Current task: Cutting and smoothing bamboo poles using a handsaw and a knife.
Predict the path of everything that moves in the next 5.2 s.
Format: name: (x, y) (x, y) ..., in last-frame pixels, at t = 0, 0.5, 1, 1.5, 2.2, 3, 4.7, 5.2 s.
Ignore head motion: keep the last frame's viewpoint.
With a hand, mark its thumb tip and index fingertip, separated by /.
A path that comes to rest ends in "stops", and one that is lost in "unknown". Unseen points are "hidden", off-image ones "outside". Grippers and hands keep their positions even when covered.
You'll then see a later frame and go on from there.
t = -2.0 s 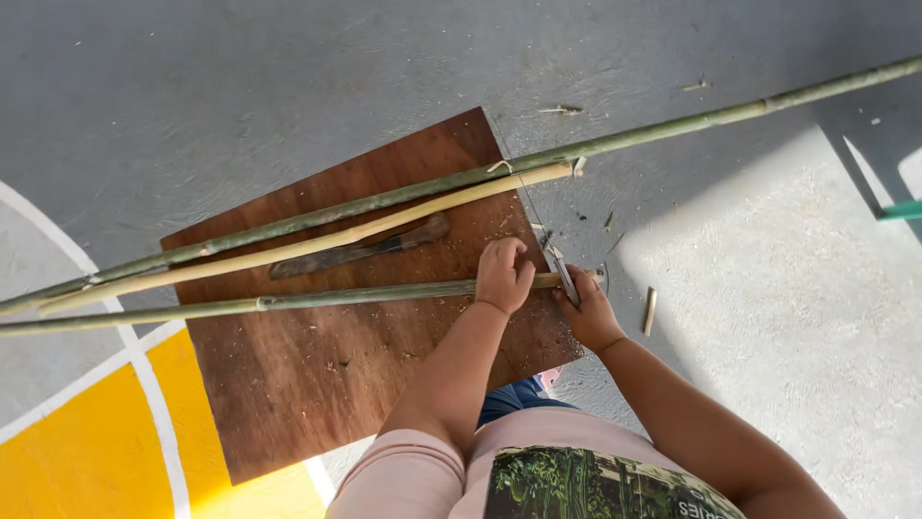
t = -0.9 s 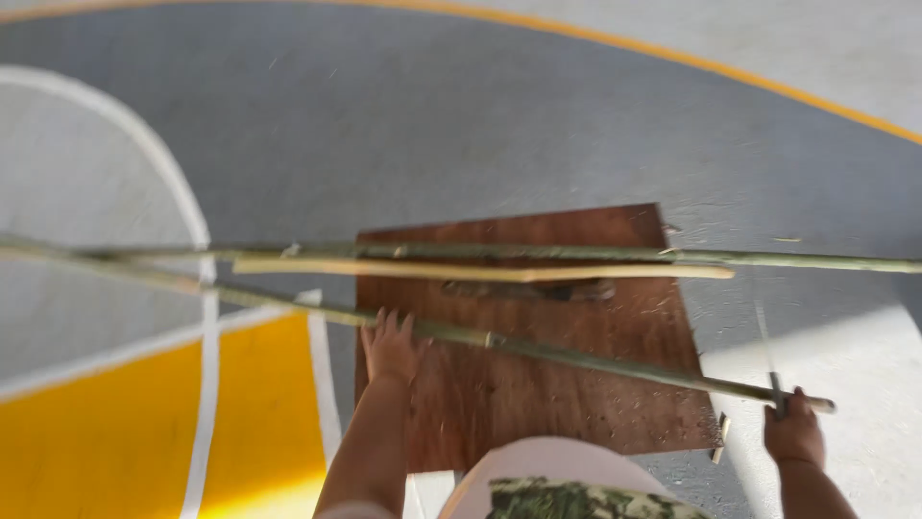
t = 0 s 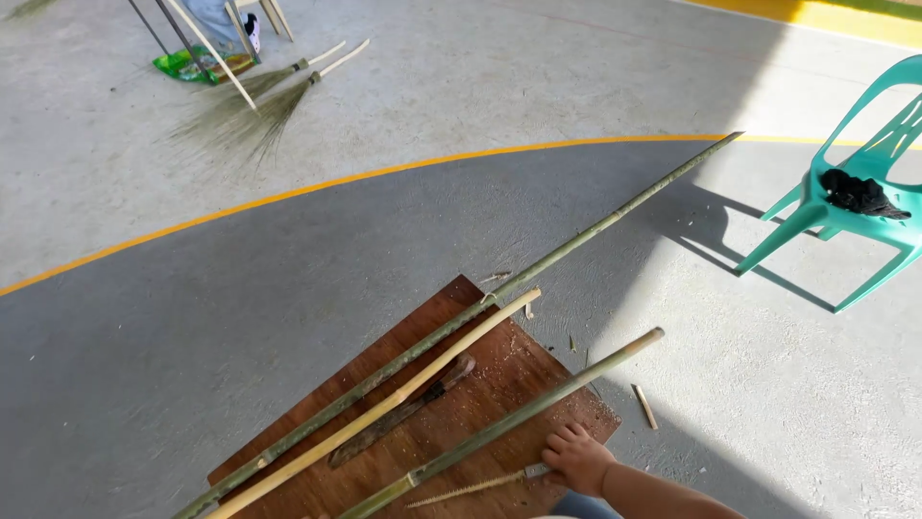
green bamboo pole: (418, 477) outside outside outside outside outside (473, 490) (495, 481)
short pale yellow bamboo pole: (389, 402) (389, 402) (389, 402) (365, 445) (375, 440) (433, 479) (476, 478) (479, 486)
small handsaw with grey handle: (504, 480) (474, 485) (502, 503) stops
left hand: (363, 499)/(333, 500) outside outside outside outside outside unknown
right hand: (546, 488)/(552, 465) (513, 479)/(510, 450) (421, 401)/(390, 352) (424, 385)/(396, 377) (435, 385)/(418, 377) (505, 407)/(510, 392) (560, 349)/(574, 326) (590, 336)/(625, 313)

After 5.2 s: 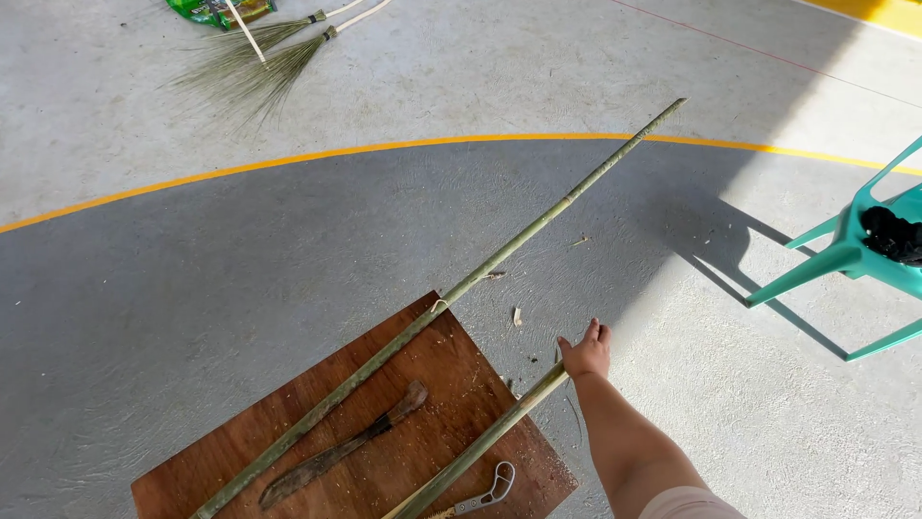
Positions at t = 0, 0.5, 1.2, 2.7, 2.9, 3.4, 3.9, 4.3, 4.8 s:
green bamboo pole: (447, 479) (421, 508) outside outside outside outside outside stops
short pale yellow bamboo pole: (432, 479) (412, 497) (402, 492) (403, 494) (403, 493) (390, 507) (398, 494) (387, 497) (387, 499)

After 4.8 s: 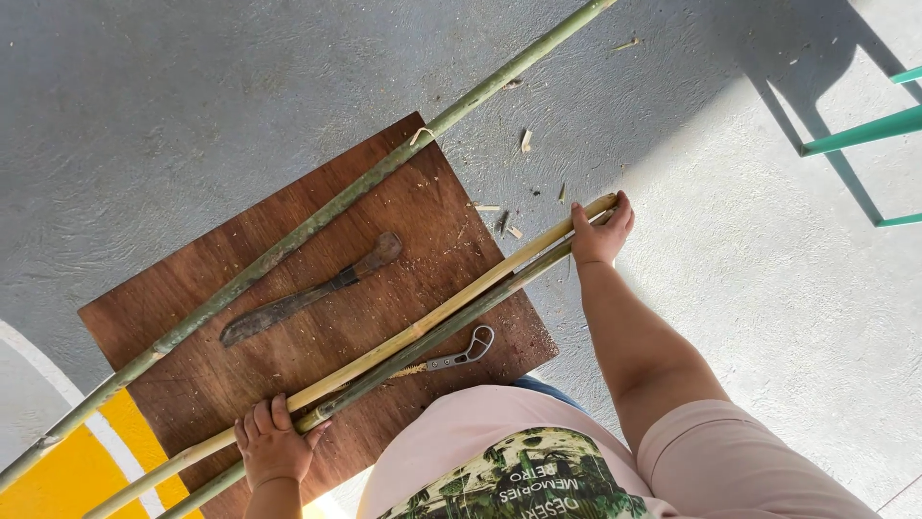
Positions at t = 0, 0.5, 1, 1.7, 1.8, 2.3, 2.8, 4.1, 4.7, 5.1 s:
green bamboo pole: (372, 379) (364, 385) (363, 391) (342, 404) (337, 405) (287, 428) (295, 421) (262, 433) (251, 439) (291, 419)
short pale yellow bamboo pole: (382, 352) (375, 357) (379, 356) (376, 359) (376, 358) (450, 321) (457, 320) (429, 343) (410, 342) (412, 344)
left hand: (325, 424)/(276, 396) (322, 427)/(269, 399) (327, 425)/(275, 397) (326, 427)/(278, 395) (327, 424)/(279, 392) (373, 398)/(330, 363) (379, 395)/(340, 359) (387, 389)/(353, 354) (363, 393)/(328, 359) (312, 425)/(262, 391)
right hand: (576, 207)/(623, 193) (573, 209)/(618, 202) (580, 208)/(628, 203) (578, 208)/(621, 203) (582, 207)/(624, 203) (678, 189)/(690, 192) (702, 176)/(705, 194) (550, 242)/(568, 206) (405, 361)/(388, 339) (426, 351)/(410, 328)

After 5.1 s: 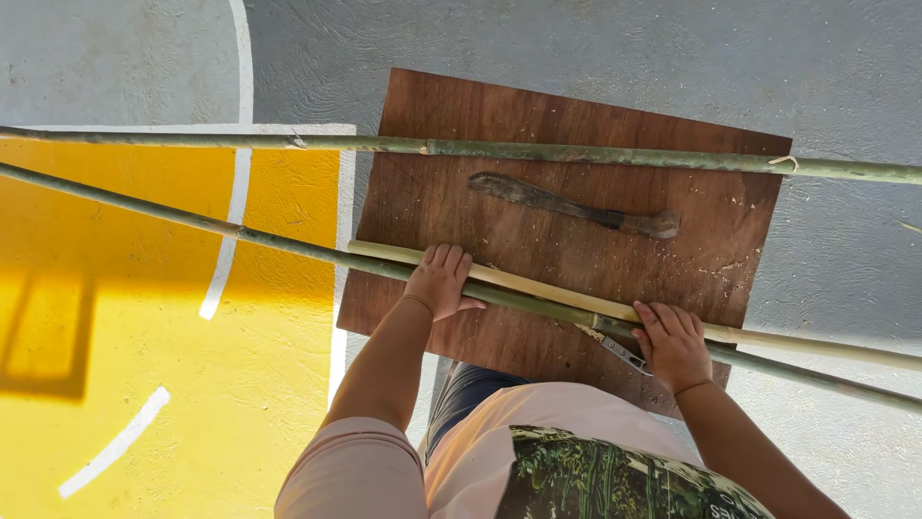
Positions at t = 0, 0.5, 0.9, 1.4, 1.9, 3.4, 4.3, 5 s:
green bamboo pole: (475, 290) (468, 282) (481, 284) (483, 280) (481, 280) (512, 279) (627, 302) (624, 300)
short pale yellow bamboo pole: (634, 314) (717, 328) (740, 329) (730, 320) (728, 316) (796, 313) (708, 289) (696, 286)
small handsaw with grey handle: (605, 342) (605, 342) (681, 360) (809, 507) (671, 311) (720, 286) (591, 390) (542, 363)
left hand: (483, 308)/(465, 251) (580, 326)/(567, 272) (578, 321)/(566, 267) (585, 315)/(569, 262) (586, 316)/(569, 261) (595, 300)/(595, 289) (590, 313)/(589, 286) (588, 309)/(590, 282)
right hand: (635, 329)/(638, 302) (741, 351)/(747, 323) (687, 398)/(709, 373) outside (668, 352)/(692, 346) (753, 328)/(764, 326) (667, 511)/(657, 460) (611, 430)/(600, 394)

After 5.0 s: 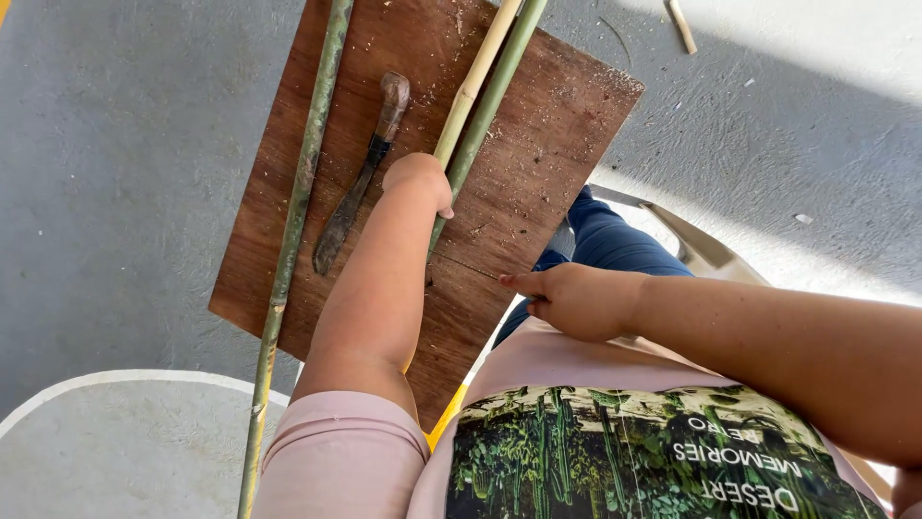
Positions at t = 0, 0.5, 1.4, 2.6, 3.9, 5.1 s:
green bamboo pole: (461, 166) (470, 155) (413, 250) (464, 125) (456, 141) (440, 185)
short pale yellow bamboo pole: (478, 72) (492, 54) outside outside (471, 41) (474, 33)
small handsaw with grey handle: (493, 277) (625, 259) (362, 195) (369, 169) stops
dark machete knife with wooden handle: (363, 179) (363, 179) (363, 179) (773, 168) (491, 262) (494, 253)
left hand: (447, 215)/(427, 194) (452, 207)/(433, 186) (455, 168)/(435, 152) (436, 162)/(427, 159) (446, 195)/(421, 177) (452, 174)/(427, 155)
right hand: (532, 305)/(505, 281) (695, 287)/(645, 261) (364, 192)/(307, 184) (808, 223)/(815, 203) (549, 309)/(555, 283) (542, 297)/(553, 278)

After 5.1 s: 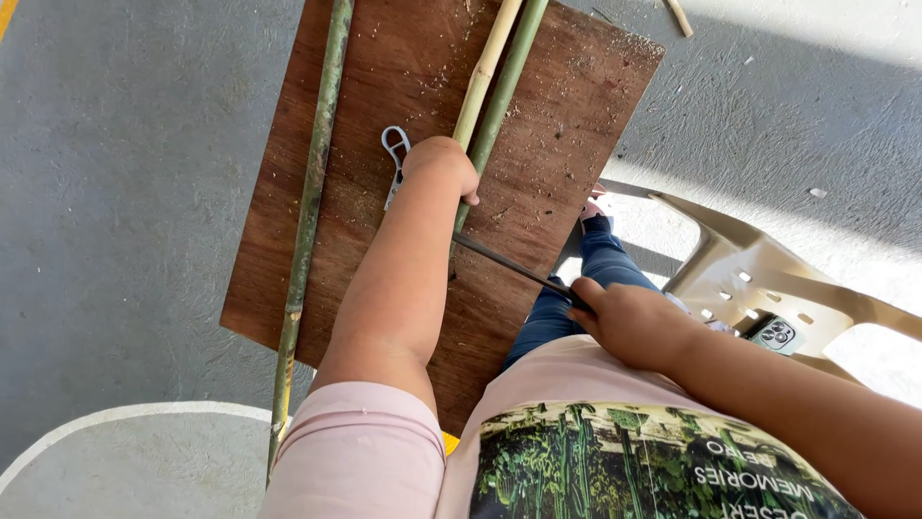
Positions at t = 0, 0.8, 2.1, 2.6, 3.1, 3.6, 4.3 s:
green bamboo pole: (464, 213) (464, 220) (506, 139) (494, 160) (452, 228) (435, 264) (425, 278)
short pale yellow bamboo pole: (486, 69) (490, 61) outside outside (463, 6) (383, 98) (357, 157)
dark machete knife with wooden handle: (521, 271) (512, 269) (522, 233) stops
left hand: (474, 202)/(449, 186) (473, 205)/(448, 184) (496, 177)/(469, 170) (479, 193)/(453, 194) (380, 294)/(357, 296) (317, 353)/(298, 358) (419, 316)/(397, 308)
right hand: (573, 316)/(582, 296) (560, 302)/(568, 285) (549, 240)/(529, 208) (544, 134)/(520, 87) (568, 112)/(507, 92) (565, 129)/(499, 104) (516, 139)/(501, 106)

